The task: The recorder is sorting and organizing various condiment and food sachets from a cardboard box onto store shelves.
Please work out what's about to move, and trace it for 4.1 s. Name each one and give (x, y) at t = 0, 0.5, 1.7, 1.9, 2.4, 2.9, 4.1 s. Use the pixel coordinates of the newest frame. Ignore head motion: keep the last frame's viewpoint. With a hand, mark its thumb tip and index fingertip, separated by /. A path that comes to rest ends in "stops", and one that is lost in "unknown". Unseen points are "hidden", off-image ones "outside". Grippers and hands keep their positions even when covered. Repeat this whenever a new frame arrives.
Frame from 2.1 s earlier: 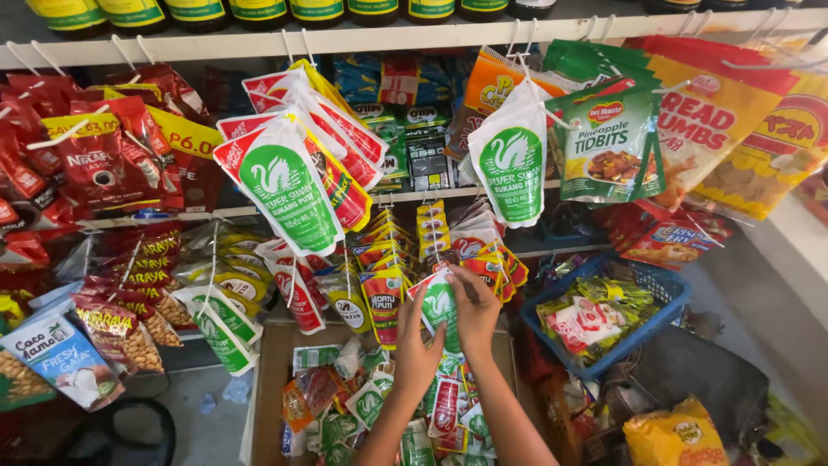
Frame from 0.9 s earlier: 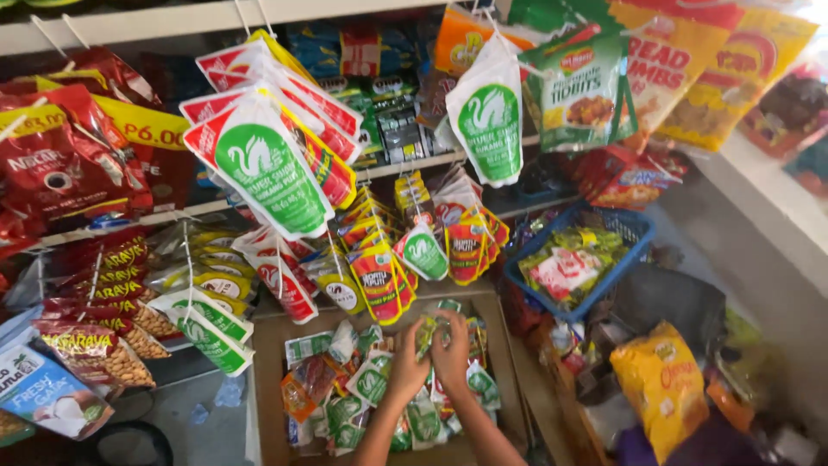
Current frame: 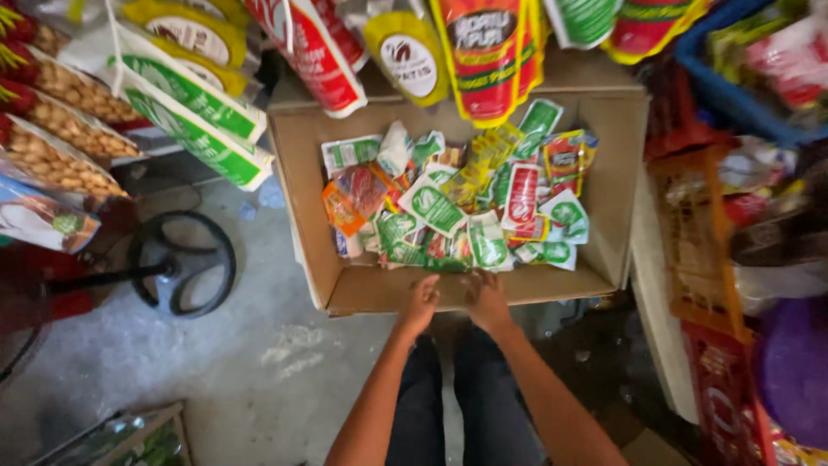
green and white Silver Swan vinegar pouch: (399, 233) (399, 233) (454, 286) (477, 283) (592, 152) (629, 29) outside
left hand: (438, 292)/(437, 275) (407, 270)/(407, 259) (461, 303)/(455, 272) (485, 316)/(479, 267) (619, 229)/(598, 137) (713, 98)/outside (558, 162)/(561, 111)
right hand: (467, 292)/(463, 278) (422, 267)/(415, 259) (481, 273)/(495, 250) (515, 256)/(507, 250) (693, 78)/(693, 73) outside (622, 110)/(685, 17)

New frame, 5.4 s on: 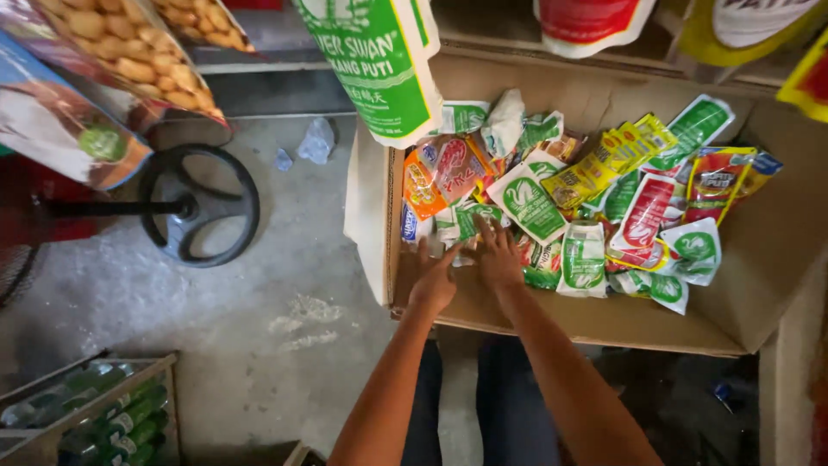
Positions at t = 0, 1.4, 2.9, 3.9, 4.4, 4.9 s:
green and white Silver Swan vinegar pouch: (474, 223) (545, 298) outside outside outside outside
left hand: (447, 282)/(458, 241) (505, 302)/(500, 285) outside outside outside (597, 273)/(615, 244)
right hand: (468, 255)/(462, 242) (531, 314)/(536, 291) outside outside outside (716, 271)/(752, 243)

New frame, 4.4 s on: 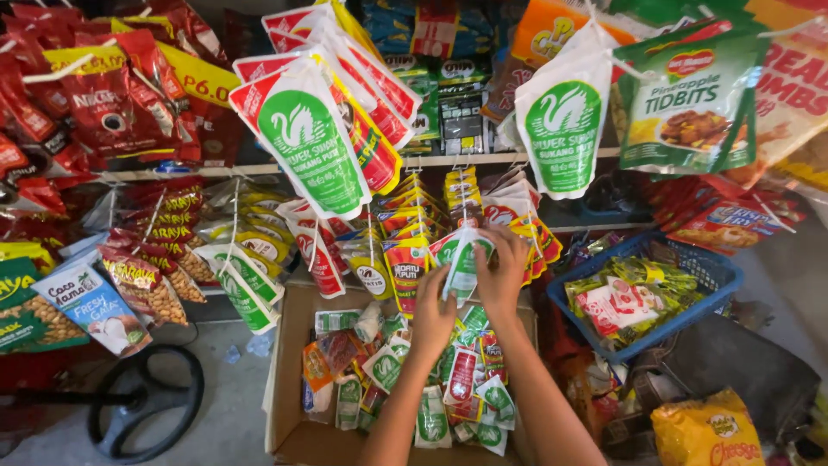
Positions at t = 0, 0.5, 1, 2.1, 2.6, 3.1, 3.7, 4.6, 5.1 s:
green and white Silver Swan vinegar pouch: (462, 265) (477, 234) stops
green and white Silver Swan vinegar pouch: hidden hidden (375, 407) (350, 438) (372, 418) (442, 312) (454, 263) stops
left hand: (453, 292)/(446, 265) (380, 390)/(387, 371) (346, 436)/(349, 426) (342, 421)/(356, 419) (352, 405)/(372, 401) (431, 328)/(417, 289) (454, 278)/(441, 239) (452, 273)/(438, 238) (420, 328)/(428, 303)
right hand: (472, 250)/(473, 237) (410, 375)/(412, 358) (375, 441)/(376, 427) (355, 420)/(364, 398) (383, 390)/(385, 380) (458, 285)/(461, 276) (467, 237)/(469, 227) (461, 233)/(465, 222) (452, 300)/(466, 285)

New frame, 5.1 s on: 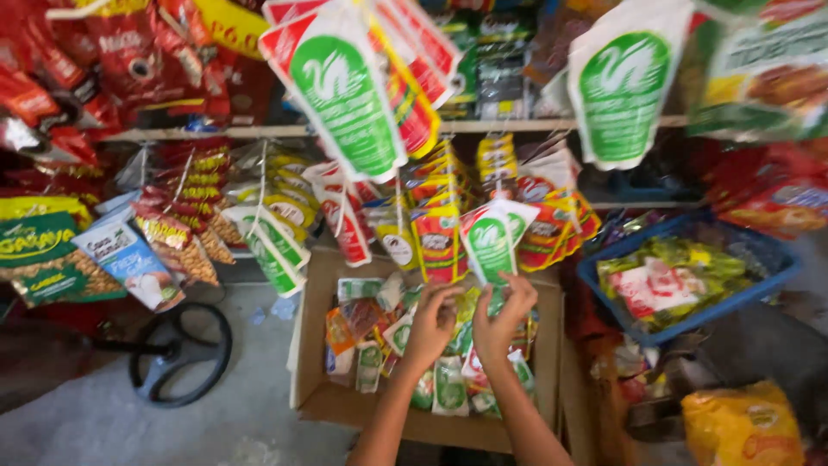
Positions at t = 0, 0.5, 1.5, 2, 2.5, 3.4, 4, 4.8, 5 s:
green and white Silver Swan vinegar pouch: (369, 365) (369, 365) (369, 365) (368, 347) (361, 357) (334, 395) (420, 354) (482, 260) (481, 259)
left hand: (450, 314)/(459, 289) (361, 401)/(365, 387) (339, 370)/(344, 361) (346, 372)/(349, 363) (349, 375)/(349, 367) (307, 381)/(314, 366) (402, 340)/(397, 341) (473, 256)/(474, 235) (473, 256)/(474, 235)
right hand: (486, 289)/(503, 275) (393, 384)/(394, 363) (373, 366)/(392, 357) (367, 372)/(365, 360) (360, 375)/(359, 372) (361, 396)/(342, 386) (428, 340)/(424, 333) (493, 243)/(495, 232) (493, 245)/(496, 231)

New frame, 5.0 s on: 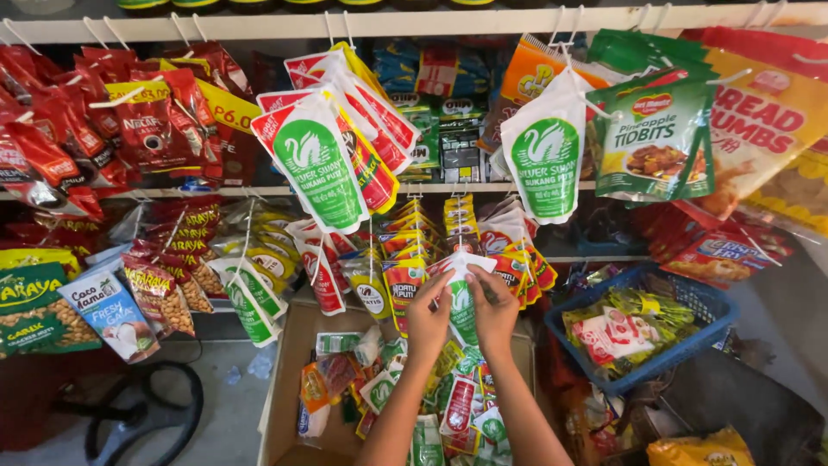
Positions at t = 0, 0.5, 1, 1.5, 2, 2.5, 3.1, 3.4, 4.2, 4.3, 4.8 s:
green and white Silver Swan vinegar pouch: (461, 298) (456, 291) (480, 295) stops
green and white Silver Swan vinegar pouch: (338, 343) (338, 343) (338, 343) (338, 343) (338, 343) (349, 348) (323, 412) (334, 422) (362, 428) (379, 418) (462, 344)
orange and red snack packet: (327, 379) (327, 379) (327, 379) (327, 379) (327, 387) (331, 386) hidden hidden (346, 441) stops
left hand: (450, 290)/(450, 271) (456, 301)/(456, 270) (409, 414)/(414, 383) outside/(338, 455) (328, 420)/(325, 401) (335, 398)/(326, 380) (304, 400)/(339, 397) (322, 408)/(334, 402) (357, 389)/(359, 387) (369, 383)/(374, 379) (451, 332)/(450, 321)
right hand: (468, 280)/(471, 268) (468, 279)/(469, 263) (441, 382)/(454, 362) outside/(365, 443) (362, 428)/(361, 416) (339, 374)/(339, 365) (338, 436)/(331, 417) (344, 445)/(334, 423) (362, 435)/(362, 426) (388, 425)/(385, 420) (469, 325)/(465, 327)

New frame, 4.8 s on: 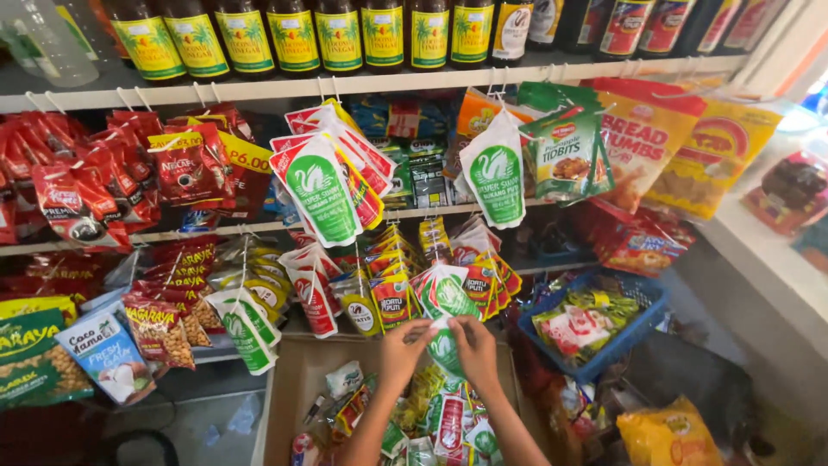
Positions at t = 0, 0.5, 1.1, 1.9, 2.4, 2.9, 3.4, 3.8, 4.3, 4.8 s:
green and white Silver Swan vinegar pouch: (446, 344) (451, 309) (448, 309) (447, 309) (451, 310) (462, 310) stops
left hand: (435, 330)/(433, 322) (436, 291)/(435, 283) (440, 289)/(440, 279) (437, 291)/(441, 278) (442, 302)/(441, 280) (396, 433)/(394, 399) outside outside outside outside/(365, 464)
right hand: (450, 324)/(447, 328) (456, 287)/(455, 286) (455, 287)/(455, 289) (454, 287)/(453, 286) (454, 290)/(461, 284) (435, 397)/(443, 385) outside outside (389, 425)/(382, 410) (382, 420)/(371, 403)

